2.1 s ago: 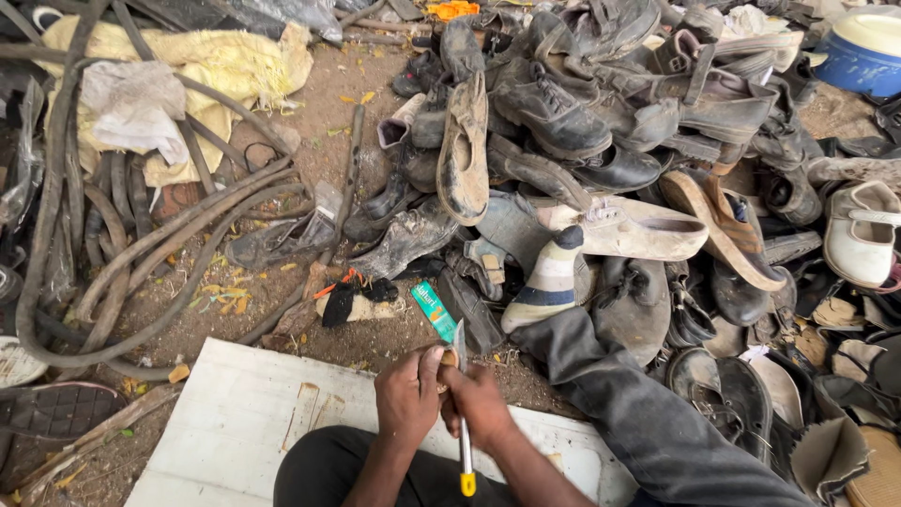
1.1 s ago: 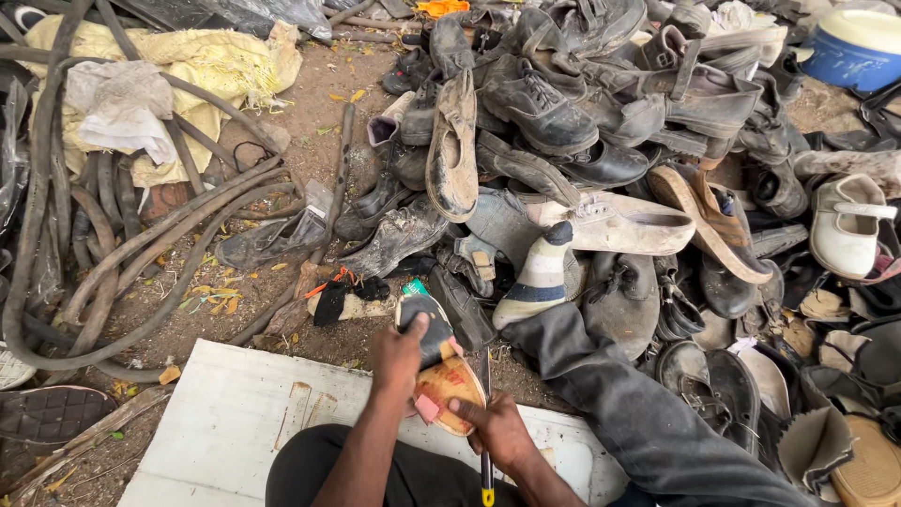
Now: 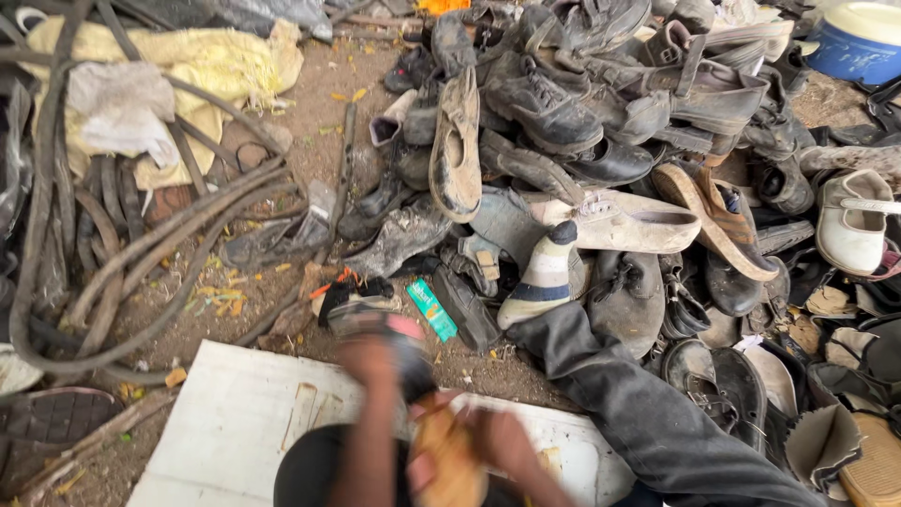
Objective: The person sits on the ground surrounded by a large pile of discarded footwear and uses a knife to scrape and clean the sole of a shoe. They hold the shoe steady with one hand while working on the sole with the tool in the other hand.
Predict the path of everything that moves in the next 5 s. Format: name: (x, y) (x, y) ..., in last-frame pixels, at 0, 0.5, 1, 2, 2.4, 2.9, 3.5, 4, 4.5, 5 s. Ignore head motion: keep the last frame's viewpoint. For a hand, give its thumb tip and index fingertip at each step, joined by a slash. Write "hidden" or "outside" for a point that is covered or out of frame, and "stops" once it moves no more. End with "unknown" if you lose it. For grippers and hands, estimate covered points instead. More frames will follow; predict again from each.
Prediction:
yellow-handled knife: hidden (476, 439) (562, 428) (836, 428) (600, 444) (559, 445) (501, 377) (496, 379) (488, 384) (479, 409)
tan sandal with pink straps: (448, 458) (457, 460) (530, 436) hidden hidden hidden hidden hidden hidden hidden
black sole with pink patches: (394, 352) (391, 343) (367, 354) hidden hidden hidden hidden hidden hidden hidden
small black shoe: (466, 308) (466, 308) (466, 308) (493, 283) (463, 321) (495, 356) (487, 337) (481, 328) (482, 318) (478, 328)
left hand: (414, 321)/(409, 336) (373, 311)/(376, 325) (320, 322)/(319, 333) (496, 307)/(454, 296) (423, 336)/(392, 323) (460, 376)/(441, 350) (472, 368)/(464, 360) (470, 370)/(464, 357) (467, 360)/(459, 349) (464, 360)/(457, 352)
right hand: (451, 418)/(470, 427) (449, 454)/(459, 451) (538, 449)/(527, 443) (587, 429)/(582, 416) (588, 428)/(580, 408) (561, 443)/(551, 447) (501, 376)/(501, 376) (496, 383)/(497, 381) (478, 374)/(470, 380) (467, 382)/(458, 384)

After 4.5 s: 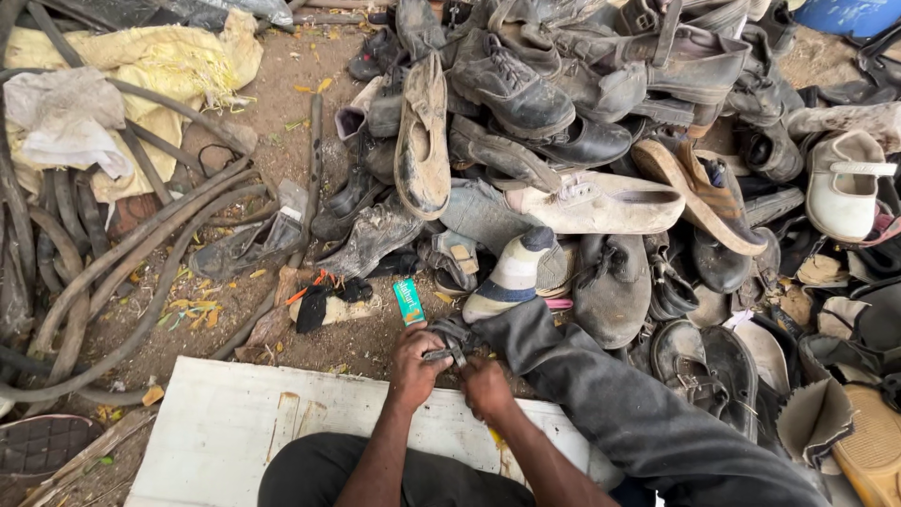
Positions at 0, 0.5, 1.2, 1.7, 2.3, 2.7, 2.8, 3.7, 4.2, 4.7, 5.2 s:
yellow-handled knife: (474, 387) (466, 414) (456, 402) (437, 407) (486, 424) (480, 431) (473, 421) (473, 448) (505, 415) (506, 429) (484, 416)
small black shoe: (446, 342) (448, 349) (446, 343) (437, 339) (466, 362) (468, 360) (469, 362) (493, 385) (432, 368) stops
left hand: (452, 364)/(442, 354) (448, 364)/(441, 357) (440, 360)/(434, 350) (426, 354)/(422, 345) (470, 380)/(466, 380) (474, 375)/(467, 373) (476, 373)/(470, 369) (490, 400)/(492, 386) (478, 391)/(473, 388) (478, 363)/(473, 360) (456, 355)/(459, 352)
right hand: (463, 377)/(456, 384) (453, 386)/(444, 389) (440, 386)/(434, 391) (429, 400)/(431, 404) (474, 404)/(465, 412) (468, 413)/(460, 420) (468, 410)/(459, 418) (469, 422)/(460, 428) (493, 408)/(486, 416) (503, 416)/(499, 424) (474, 401)/(471, 408)

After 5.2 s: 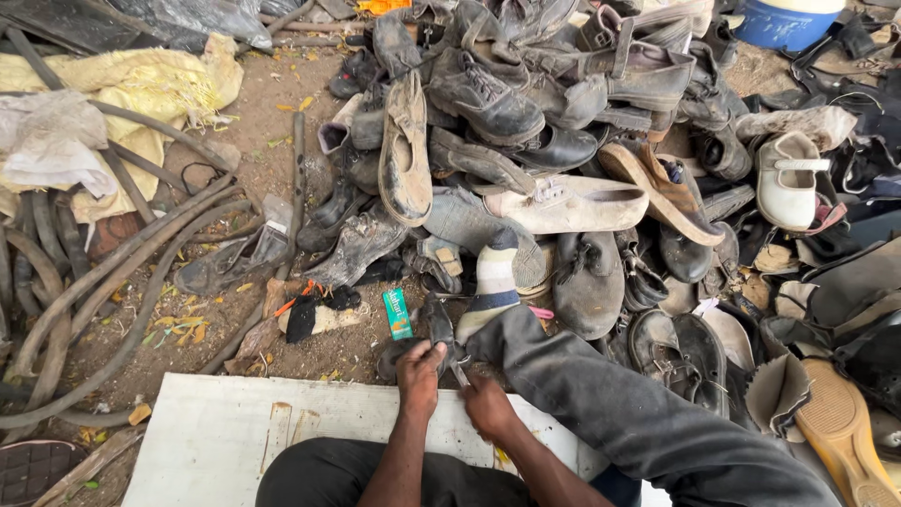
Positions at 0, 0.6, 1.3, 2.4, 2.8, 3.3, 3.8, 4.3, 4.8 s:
yellow-handled knife: (473, 397) (455, 424) (467, 383) (458, 431) (467, 417) (471, 431) (469, 428) (448, 466) (452, 370)
small black shoe: (420, 352) (418, 348) (426, 331) (429, 347) (426, 340) (439, 351) (439, 353) (434, 365) (428, 360)
left hand: (444, 341)/(446, 338) (415, 335)/(416, 330) (438, 363)/(430, 353) (437, 363)/(432, 360) (448, 363)/(432, 353) (460, 366)/(454, 363) (457, 364)/(462, 365) (437, 356)/(426, 338) (429, 368)/(416, 371)
right hand: (463, 383)/(460, 390) (448, 388)/(445, 392) (454, 368)/(454, 368) (456, 419)/(446, 423) (462, 403)/(457, 408) (466, 436)/(457, 432) (458, 413)/(452, 421) (451, 467)/(452, 478) (441, 375)/(451, 375)

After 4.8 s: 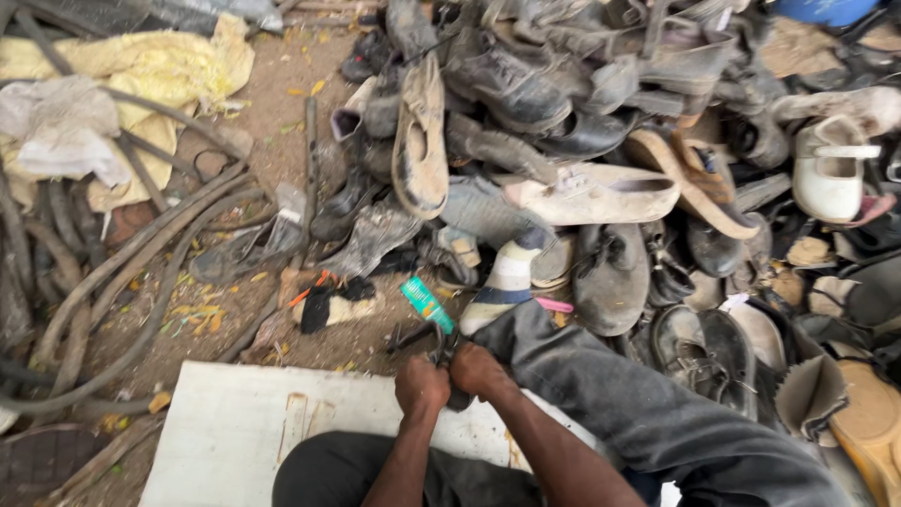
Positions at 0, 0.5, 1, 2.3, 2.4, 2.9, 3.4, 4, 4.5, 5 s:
yellow-handled knife: (467, 369) (486, 393) (508, 422) (497, 421) (504, 411) (522, 402) (512, 410) (496, 407) (498, 404) (515, 417)
small black shoe: (443, 359) (455, 379) (464, 364) (479, 362) (480, 362) (469, 369) outside hidden hidden hidden
dusty grey shoe: (239, 255) (239, 255) (239, 255) (239, 255) (239, 255) (239, 255) (239, 255) (243, 236) (313, 245) (441, 356)
left hand: (445, 368)/(431, 370) (397, 388)/(393, 383) (466, 361)/(447, 345) (523, 292)/(514, 277) (460, 328)/(448, 329) (451, 364)/(440, 363) (161, 403)/(147, 391) (315, 245)/(296, 226) (351, 272)/(325, 258) (438, 397)/(403, 371)
right hand: (457, 374)/(467, 374) (472, 441)/(477, 447) (503, 418)/(502, 430) (497, 420)/(499, 412) (498, 419)/(495, 416) (512, 400)/(508, 405) (503, 416)/(501, 407) (497, 411)/(492, 399) (494, 402)/(495, 401) (509, 411)/(505, 417)

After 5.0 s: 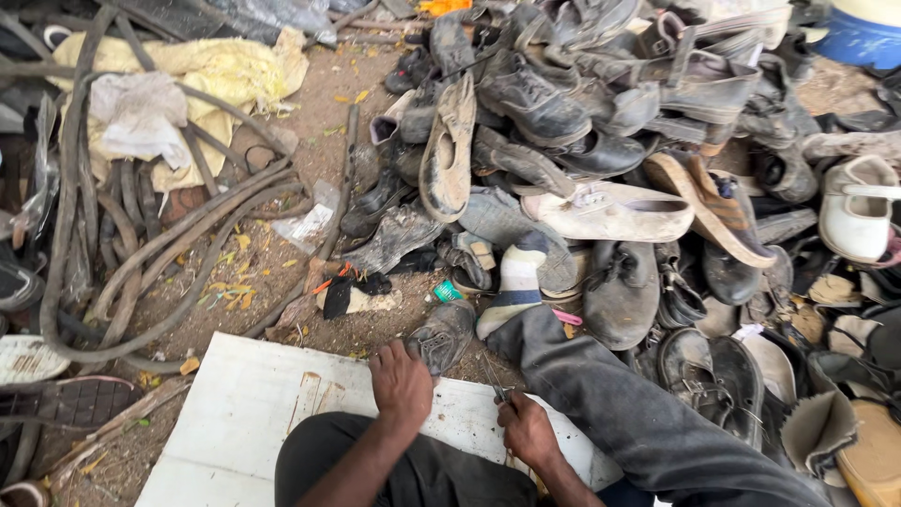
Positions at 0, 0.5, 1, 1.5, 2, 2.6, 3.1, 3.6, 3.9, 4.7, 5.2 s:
yellow-handled knife: (507, 408) (499, 385) (479, 373) (475, 380) (469, 396) (460, 401) (489, 441) (481, 449) (473, 452) (497, 446) (473, 444)
dusty grey shoe: (439, 338) (444, 334) (443, 330) (444, 331) (441, 335) (453, 335) (475, 352) (480, 362) (481, 364) (505, 368) (502, 371)
left hand: (435, 381)/(404, 352) (444, 360)/(441, 351) (440, 361)/(441, 356) (441, 363)/(444, 360) (447, 361)/(442, 354) (452, 365)/(447, 355) (487, 376)/(487, 372) (482, 374)/(483, 369) (482, 372)/(483, 361) (514, 391)/(512, 383) (509, 362)/(510, 359)
right hand: (501, 401)/(498, 407) (489, 385)/(495, 382) (470, 371)/(473, 370) (473, 386)/(477, 377) (465, 391)/(470, 387) (443, 392)/(438, 402) (477, 418)/(476, 423) (465, 448)/(468, 448) (463, 449)/(460, 459) (493, 425)/(487, 432) (475, 427)/(470, 432)

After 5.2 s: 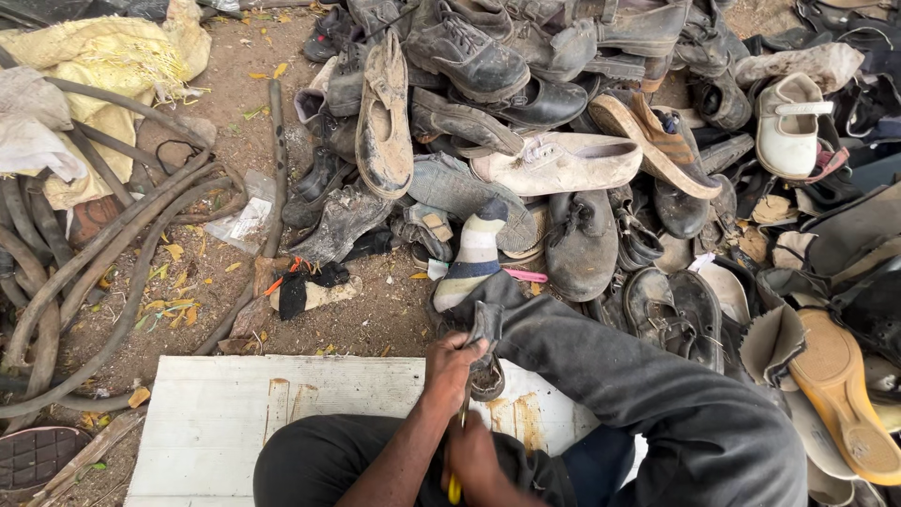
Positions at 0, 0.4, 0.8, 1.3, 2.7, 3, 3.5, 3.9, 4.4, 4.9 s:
yellow-handled knife: (460, 431) (464, 417) (483, 418) (488, 357) (456, 385) (492, 367) (473, 370) (468, 389) (465, 417) (445, 426)
dusty grey shoe: (479, 358) (487, 357) (489, 369) (407, 348) (411, 340) (438, 321) (434, 327) (428, 333) (429, 339) (434, 343)
left hand: (485, 344)/(486, 341) (491, 344)/(489, 336) (463, 370)/(461, 373) (463, 333)/(447, 329) (437, 312)/(434, 317) (477, 333)/(457, 318) (455, 325)/(450, 326) (440, 323)/(438, 317) (431, 316)/(429, 307) (420, 303)/(427, 296)
right hand: (460, 414)/(456, 420) (457, 409)/(453, 417) (472, 410)/(471, 413) (475, 358)/(483, 368) (447, 378)/(454, 379) (476, 359)/(481, 354) (466, 383)/(475, 381) (456, 388)/(465, 393) (453, 407)/(454, 414) (436, 422)/(441, 432)

